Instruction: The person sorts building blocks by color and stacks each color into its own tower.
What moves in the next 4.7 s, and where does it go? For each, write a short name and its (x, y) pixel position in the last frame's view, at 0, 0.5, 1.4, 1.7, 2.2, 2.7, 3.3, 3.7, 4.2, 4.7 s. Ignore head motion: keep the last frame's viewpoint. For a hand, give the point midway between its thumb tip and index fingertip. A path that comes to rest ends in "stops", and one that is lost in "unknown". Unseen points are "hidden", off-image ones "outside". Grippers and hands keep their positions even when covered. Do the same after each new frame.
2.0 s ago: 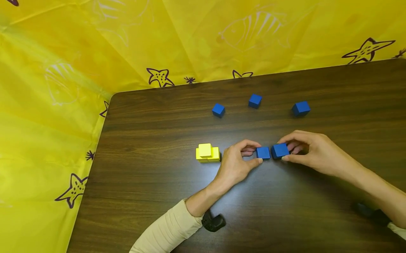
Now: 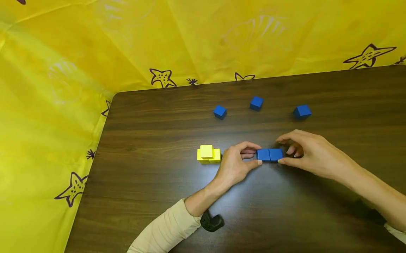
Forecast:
blue cube block: (302, 112) (302, 112) (302, 112) (302, 112) (304, 113) (303, 114) (304, 115) (304, 121) (294, 131) (287, 139)
right hand: (278, 153) (293, 135) (306, 112) (307, 110) (305, 111) (302, 114) (306, 114) (304, 122) (294, 133) (286, 142)

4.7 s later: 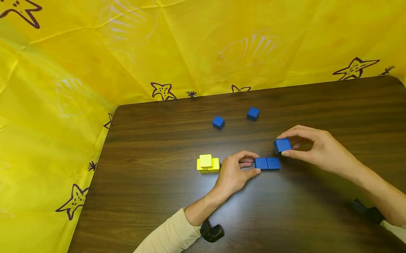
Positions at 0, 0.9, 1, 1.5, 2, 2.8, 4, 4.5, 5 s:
blue cube block: (282, 146) (267, 160) (265, 160) stops
right hand: (281, 149) (266, 163) (265, 163) (262, 163) (260, 163) (270, 147) (270, 114) (264, 112) (258, 112)

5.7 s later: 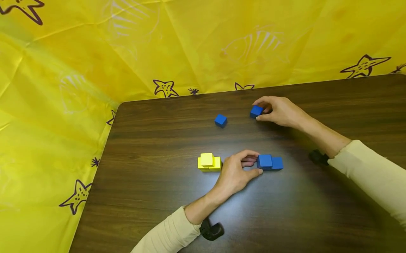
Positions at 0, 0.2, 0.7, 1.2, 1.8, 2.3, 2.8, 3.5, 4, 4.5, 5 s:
blue cube block: (256, 112) (256, 112) (257, 112) (261, 111) (269, 111) (275, 116) (281, 125) (282, 144) (280, 155) (279, 160) (279, 160)
right hand: (254, 111) (255, 111) (257, 111) (260, 109) (268, 109) (274, 115) (282, 126) (282, 147) (281, 156) (280, 162) (279, 163)

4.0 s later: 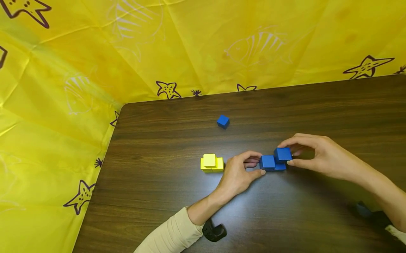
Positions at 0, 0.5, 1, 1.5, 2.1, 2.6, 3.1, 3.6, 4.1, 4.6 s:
right hand: (284, 157) (283, 163) (282, 164) (281, 165) (280, 154) (276, 137) (268, 126) (258, 122) (246, 118) (236, 115)

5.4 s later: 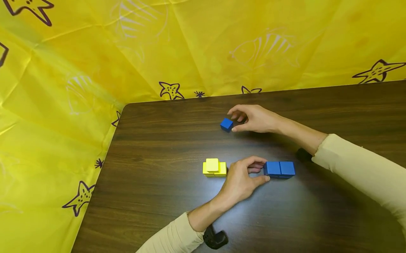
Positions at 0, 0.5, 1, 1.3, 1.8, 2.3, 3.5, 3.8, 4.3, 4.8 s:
blue cube block: (226, 124) (226, 124) (226, 124) (229, 121) (232, 125) (237, 125) (261, 126) (266, 128) (272, 137) (278, 147)
right hand: (229, 122) (226, 124) (225, 125) (227, 123) (231, 126) (236, 126) (260, 128) (266, 130) (273, 138) (278, 147)

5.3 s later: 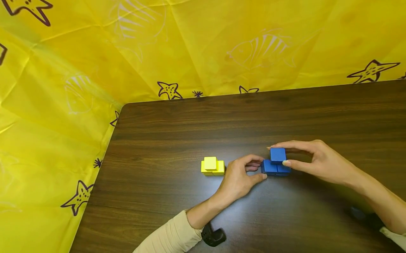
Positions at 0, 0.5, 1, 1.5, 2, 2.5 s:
blue cube block: (278, 155) (278, 161) stops
left hand: (265, 169) (265, 169) (264, 169) (265, 169) (266, 167) (253, 151)
right hand: (278, 156) (279, 161) (280, 165) (281, 164) (289, 151) (294, 137)

